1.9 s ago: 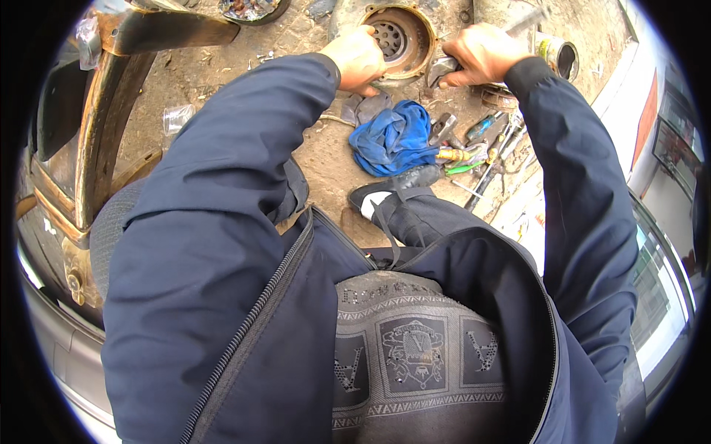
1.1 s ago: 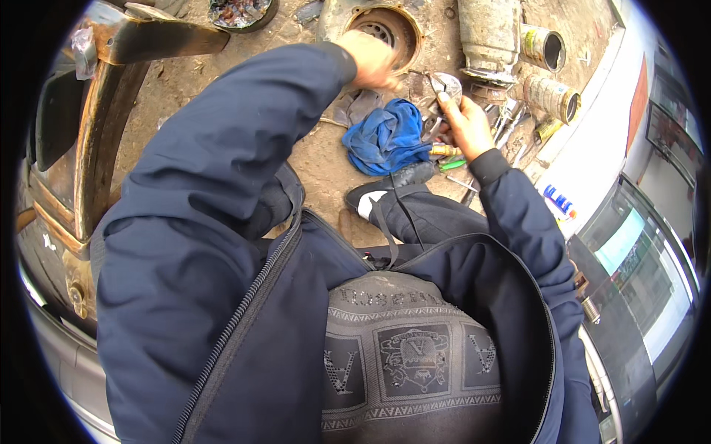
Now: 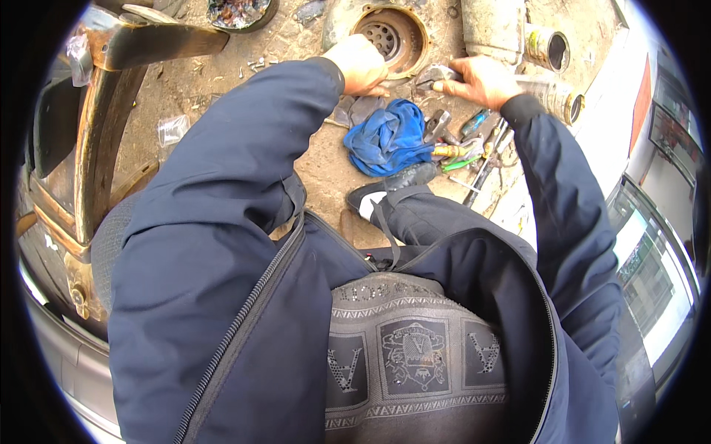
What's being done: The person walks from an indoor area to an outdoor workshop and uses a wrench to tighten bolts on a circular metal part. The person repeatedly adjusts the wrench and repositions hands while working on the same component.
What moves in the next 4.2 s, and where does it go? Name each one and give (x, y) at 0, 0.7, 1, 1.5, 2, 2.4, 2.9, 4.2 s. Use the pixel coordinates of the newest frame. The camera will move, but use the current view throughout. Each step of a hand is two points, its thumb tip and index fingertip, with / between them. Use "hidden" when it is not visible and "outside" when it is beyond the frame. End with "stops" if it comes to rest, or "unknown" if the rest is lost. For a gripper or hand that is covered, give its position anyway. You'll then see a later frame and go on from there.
large adjustable wrench: (484, 80) (475, 97) (457, 109) (463, 129) (496, 62) (481, 79) (388, 139) (489, 97)
thin dark hex key: (414, 77) (408, 81) (414, 76) (448, 80) (416, 77) hidden hidden (419, 77)
right hand: (438, 89)/(456, 78) (428, 90)/(453, 91) (413, 81)/(425, 100) (450, 99)/(446, 111) (449, 81)/(465, 65) (434, 88)/(462, 80) (422, 86)/(391, 100) (447, 91)/(472, 89)

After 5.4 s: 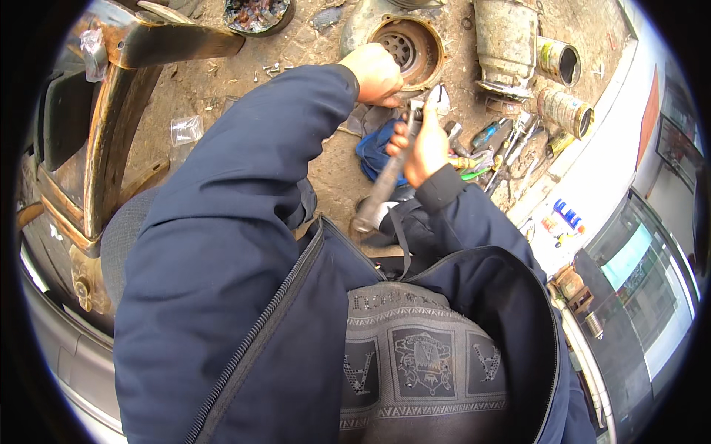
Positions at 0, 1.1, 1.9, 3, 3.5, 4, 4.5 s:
large adjustable wrench: (400, 153) (478, 139) (497, 77) (485, 109) (454, 144) (512, 96) (493, 49)
thin dark hex key: hidden (448, 92) hidden (428, 93) (442, 88) (437, 93) hidden
right hand: (432, 103)/(404, 119) (459, 112)/(462, 131) (459, 97)/(478, 81) (441, 105)/(464, 102) (446, 108)/(441, 132) (466, 102)/(487, 92) (459, 90)/(469, 69)

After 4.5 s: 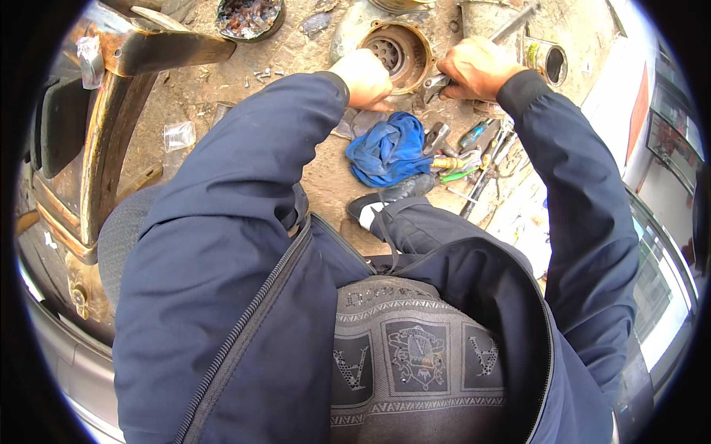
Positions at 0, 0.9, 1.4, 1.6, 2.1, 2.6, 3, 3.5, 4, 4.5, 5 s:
large adjustable wrench: (480, 52) (394, 154) (459, 125) (375, 145) (480, 129) (485, 57) (431, 146) (470, 116) (376, 144) (493, 119) (486, 57)
left hand: (382, 110)/(364, 91) (380, 107)/(366, 91) (382, 110)/(366, 93) (382, 111)/(366, 92) (409, 91)/(403, 87) (370, 108)/(367, 81) (374, 110)/(365, 89) stops
right hand: (446, 92)/(456, 72) (426, 103)/(395, 122) (424, 104)/(436, 120) (422, 102)/(392, 113) (447, 118)/(472, 126) (451, 96)/(457, 76) (425, 101)/(414, 126) (431, 108)/(456, 114) (422, 102)/(393, 115) (449, 115)/(475, 113) (450, 98)/(463, 79)

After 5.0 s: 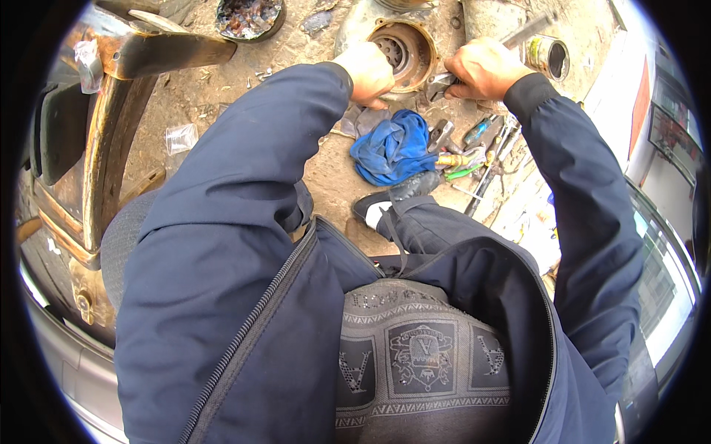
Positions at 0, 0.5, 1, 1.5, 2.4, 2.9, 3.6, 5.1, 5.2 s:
large adjustable wrench: (489, 53) (374, 137) (487, 87) (416, 147) (490, 82) (409, 147) (382, 135) (389, 138) (398, 143)
right hand: (454, 94)/(466, 75) (431, 99)/(390, 106) (451, 101)/(469, 92) (437, 98)/(414, 120) (445, 95)/(469, 85) (427, 97)/(409, 115) (436, 92)/(399, 105) (438, 92)/(404, 105) (438, 94)/(408, 110)

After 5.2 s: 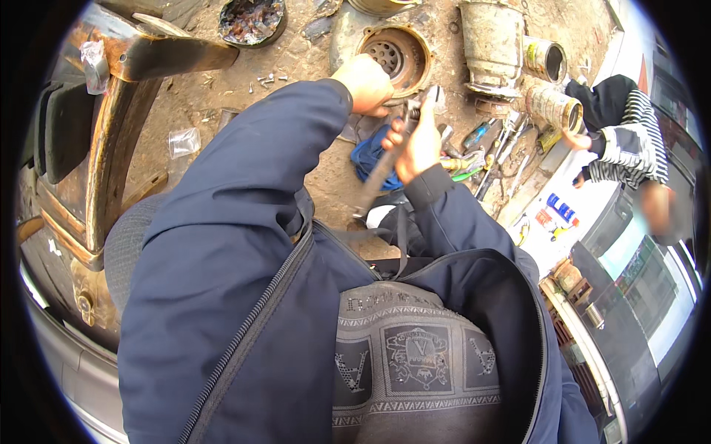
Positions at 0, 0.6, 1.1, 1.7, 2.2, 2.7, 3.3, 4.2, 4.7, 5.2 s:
large adjustable wrench: (398, 148) (500, 71) (480, 109) (461, 134) (498, 74) (459, 134) (481, 107) (452, 157) (423, 163) (394, 159)
left hand: (380, 111)/(369, 96) (381, 114)/(365, 95) (381, 110)/(366, 89) (381, 113)/(363, 92) (379, 111)/(366, 92) (380, 111)/(367, 95) (381, 114)/(367, 95) (411, 90)/(407, 83) stops
right hand: (437, 99)/(408, 115) (453, 92)/(469, 77) (429, 103)/(450, 104) (432, 111)/(444, 126) (448, 96)/(463, 80) (427, 95)/(429, 116) (440, 105)/(461, 103) (439, 123)/(436, 142) (428, 116)/(413, 133) (413, 112)/(402, 117)

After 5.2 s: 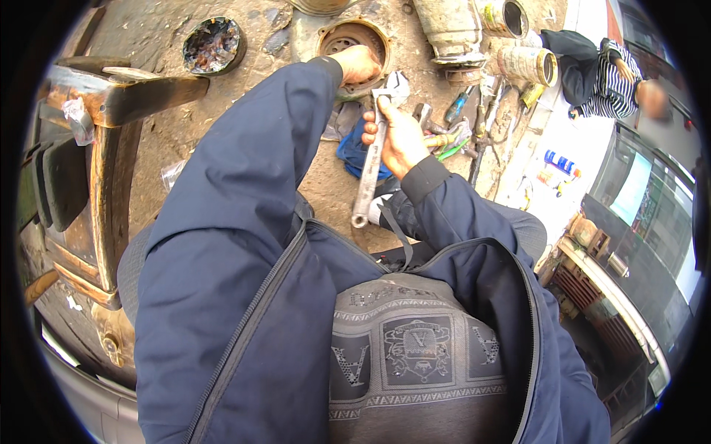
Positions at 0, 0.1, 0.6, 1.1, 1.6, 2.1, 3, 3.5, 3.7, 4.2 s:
large adjustable wrench: (377, 147) (372, 145) (412, 53) (488, 87) (430, 152) (410, 151) (362, 142) (386, 150) (423, 136) (464, 52)
left hand: (377, 74)/(378, 76) (378, 76)/(377, 75) (370, 81)/(368, 80) (371, 80)/(368, 76) (368, 71)/(358, 60) (378, 65)/(375, 56) (380, 65)/(376, 60) (387, 70)/(382, 66) (388, 70)/(384, 68) (380, 69)/(384, 62)
right hand: (384, 98)/(375, 105) (379, 100)/(372, 108) (401, 68)/(405, 63) (447, 80)/(445, 80) (414, 129)/(409, 131) (391, 111)/(388, 112) (365, 96)/(357, 100) (375, 102)/(370, 108) (399, 109)/(401, 116) (423, 62)/(422, 59)

